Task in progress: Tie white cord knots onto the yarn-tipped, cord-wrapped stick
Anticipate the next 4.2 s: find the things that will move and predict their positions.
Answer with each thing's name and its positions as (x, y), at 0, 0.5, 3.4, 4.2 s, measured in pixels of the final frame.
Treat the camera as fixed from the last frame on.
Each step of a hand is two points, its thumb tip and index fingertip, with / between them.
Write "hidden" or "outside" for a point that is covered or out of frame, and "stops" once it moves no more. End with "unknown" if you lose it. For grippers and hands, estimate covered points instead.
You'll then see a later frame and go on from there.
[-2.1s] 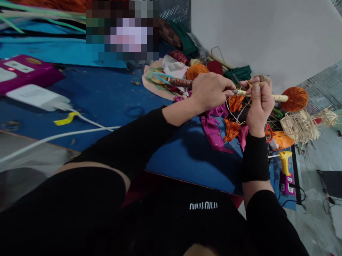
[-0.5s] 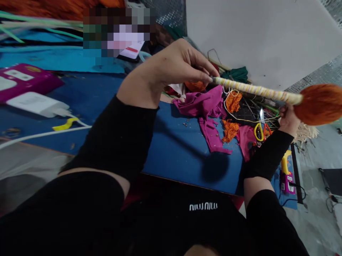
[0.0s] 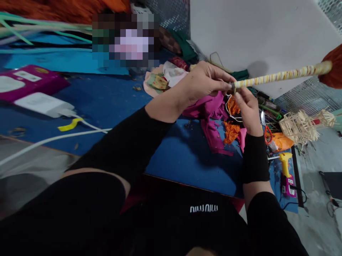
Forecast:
cord-wrapped stick with orange yarn tip: (243, 84) (252, 85) (218, 17) (223, 21)
white cord: (229, 105) (229, 102) hidden (222, 96)
left hand: (231, 88)/(237, 85) (239, 90)/(240, 91) (210, 36)/(212, 24) (215, 38)/(217, 25)
right hand: (235, 92)/(230, 92) (247, 94)/(231, 98) unknown

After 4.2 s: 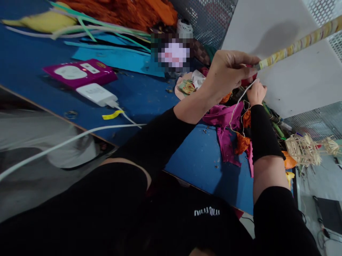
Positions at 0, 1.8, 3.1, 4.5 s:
cord-wrapped stick with orange yarn tip: (266, 63) (272, 92) (265, 103) (259, 106)
white cord: (236, 108) (232, 115) (245, 120) (257, 116)
left hand: (254, 71)/(261, 65) (261, 95)/(268, 92) (254, 106)/(260, 102) (245, 105)/(250, 102)
right hand: (251, 88)/(253, 83) (247, 96)/(243, 93) (296, 118)/(322, 105) (293, 125)/(298, 128)

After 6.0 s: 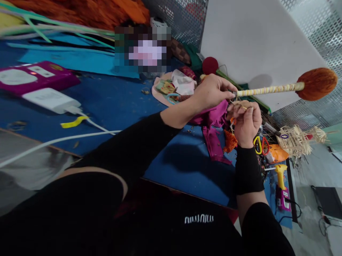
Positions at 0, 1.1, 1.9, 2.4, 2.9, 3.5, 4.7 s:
cord-wrapped stick with orange yarn tip: (244, 93) (243, 117) (245, 119) (231, 94) (234, 96) (229, 94) (243, 89)
white cord: (238, 105) (246, 111) (249, 109) (278, 113) (248, 111) (231, 113) (239, 102)
left hand: (232, 96)/(238, 94) (231, 111)/(234, 112) (236, 112)/(239, 116) (221, 89)/(226, 86) (220, 95)/(225, 92) (227, 94)/(222, 92) (232, 95)/(237, 93)
right hand: (250, 108)/(237, 114) (265, 97)/(254, 101) (259, 97)/(251, 102) (292, 117)/(291, 122) (274, 112)/(275, 115) (304, 111)/(295, 102) (247, 104)/(236, 110)

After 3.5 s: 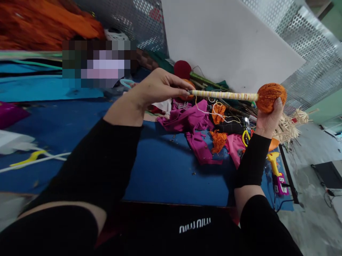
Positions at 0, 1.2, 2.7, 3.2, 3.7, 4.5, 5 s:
cord-wrapped stick with orange yarn tip: (202, 93) (215, 85) (217, 104) (221, 109) (219, 104) (183, 74) (194, 85)
white cord: (208, 112) (210, 100) (217, 115) (222, 119) (223, 98) (245, 92) hidden
left hand: (197, 94)/(195, 92) (205, 94)/(209, 90) (208, 106)/(212, 104) (215, 108)/(218, 106) (210, 102)/(213, 100) (174, 71)/(175, 62) (186, 83)/(188, 82)
right hand: (279, 96)/(271, 88) (217, 100)/(211, 108) (223, 96)/(219, 106) (225, 93)/(223, 105) (236, 92)/(232, 102) (272, 106)/(274, 107) unknown

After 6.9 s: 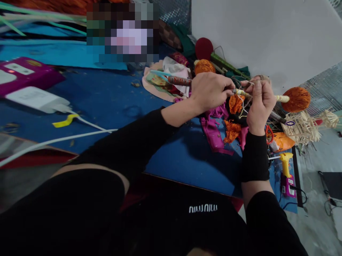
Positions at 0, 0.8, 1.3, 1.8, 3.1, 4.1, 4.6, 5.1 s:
cord-wrapped stick with orange yarn tip: (239, 92) (241, 94) (226, 75) (236, 77) (241, 89) (240, 100) (229, 77) (238, 87)
white cord: (244, 105) (247, 88) (276, 90) (249, 95) (239, 92) (239, 90) (276, 97) (247, 103)
left hand: (231, 91)/(233, 92) (234, 92)/(238, 93) (215, 68)/(219, 65) (221, 78)/(228, 75) (230, 89)/(233, 87) (235, 98)/(237, 98) (220, 74)/(223, 71) (227, 86)/(229, 86)
right hand: (257, 80)/(247, 93) (260, 79)/(251, 92) (310, 99)/(304, 105) (281, 100)/(285, 98) (245, 87)/(239, 95) (242, 91)/(240, 90) (299, 104)/(301, 109) (289, 101)/(282, 103)

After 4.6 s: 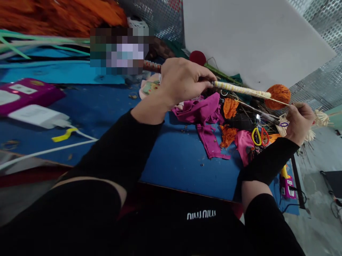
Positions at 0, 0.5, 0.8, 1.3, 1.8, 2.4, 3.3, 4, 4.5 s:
cord-wrapped stick with orange yarn tip: (220, 85) (229, 94) (234, 88) (230, 83) (232, 90) (230, 99) (233, 108) (224, 94) (227, 88)
white cord: (267, 100) (241, 108) (226, 106) (225, 91) (227, 97) (230, 102) (233, 98) (259, 98) (252, 100)
left hand: (211, 83)/(215, 79) (218, 93)/(220, 92) (223, 92)/(227, 90) (218, 91)/(223, 88) (220, 93)/(224, 92) (222, 99)/(226, 100) (229, 108)/(233, 110) (213, 93)/(219, 92) (214, 91)/(219, 89)
right hand: (289, 106)/(291, 110) (281, 103)/(274, 105) (230, 97)/(228, 96) (232, 90)/(231, 102) (231, 94)/(227, 100) (231, 93)/(229, 97) (231, 99)/(232, 103) (295, 105)/(296, 110) (278, 102)/(277, 110)

